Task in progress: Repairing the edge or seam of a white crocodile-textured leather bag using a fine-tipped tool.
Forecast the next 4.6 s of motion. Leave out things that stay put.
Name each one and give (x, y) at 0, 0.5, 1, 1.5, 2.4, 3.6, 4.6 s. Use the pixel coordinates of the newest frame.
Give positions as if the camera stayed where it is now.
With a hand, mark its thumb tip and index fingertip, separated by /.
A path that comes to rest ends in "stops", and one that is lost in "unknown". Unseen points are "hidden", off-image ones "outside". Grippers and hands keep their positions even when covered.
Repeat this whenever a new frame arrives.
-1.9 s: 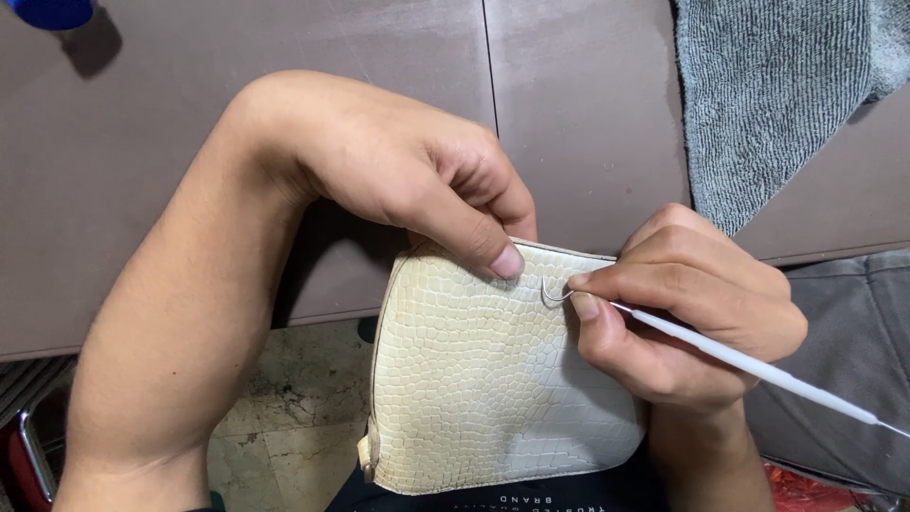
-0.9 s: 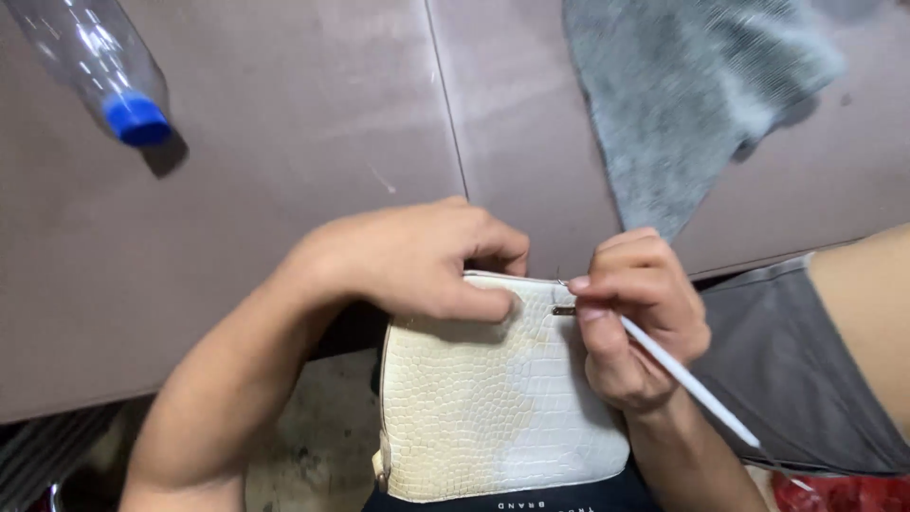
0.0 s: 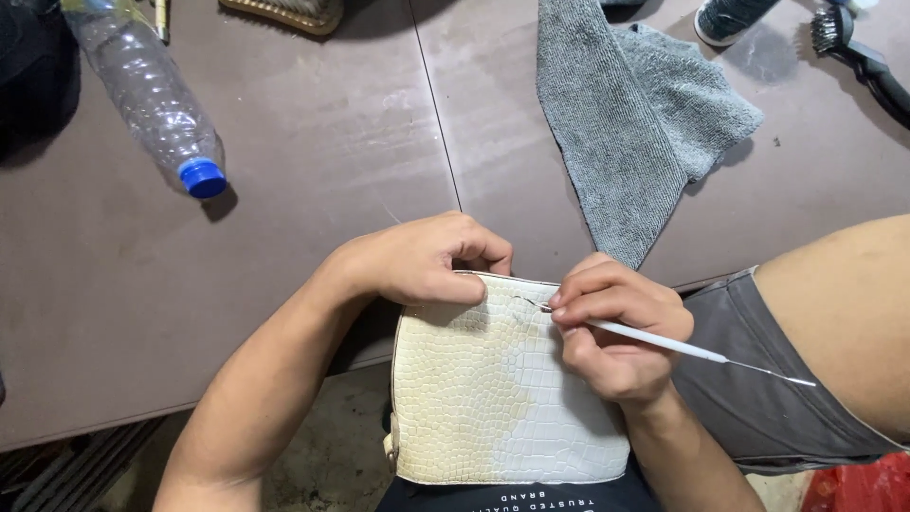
white crocodile-textured leather bag: (505, 384) (502, 377) (496, 365) (498, 364) (503, 374) (504, 380) (504, 382)
white-handled metal hook pick: (664, 341) (678, 302) (658, 316) (666, 315) (659, 323) (653, 327) (652, 325)
left hand: (475, 292)/(484, 298) (483, 292)/(484, 300) (491, 284)/(480, 298) (479, 299)/(478, 309) (478, 330)/(486, 311) (483, 315)/(499, 307) (482, 316)/(500, 307)
right hand: (567, 320)/(557, 318) (564, 301)/(603, 297) (558, 303)/(610, 305) (572, 302)/(610, 304) (548, 301)/(575, 306) (543, 299)/(568, 310) (544, 299)/(566, 311)

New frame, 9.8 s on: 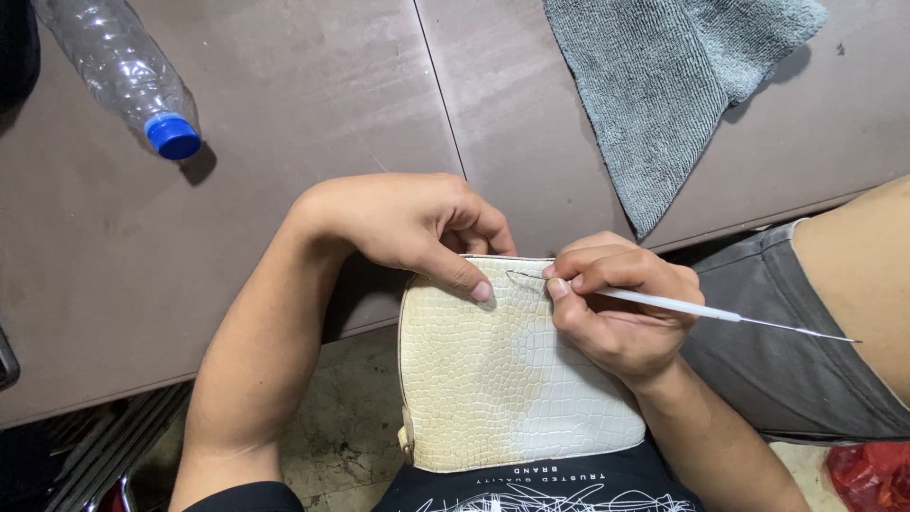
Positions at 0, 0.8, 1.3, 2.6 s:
white-handled metal hook pick: (684, 306) (685, 307) (684, 308) (686, 268)
right hand: (552, 279)/(578, 291) (552, 280)/(578, 292) (551, 278)/(576, 293) (556, 262)/(607, 261)

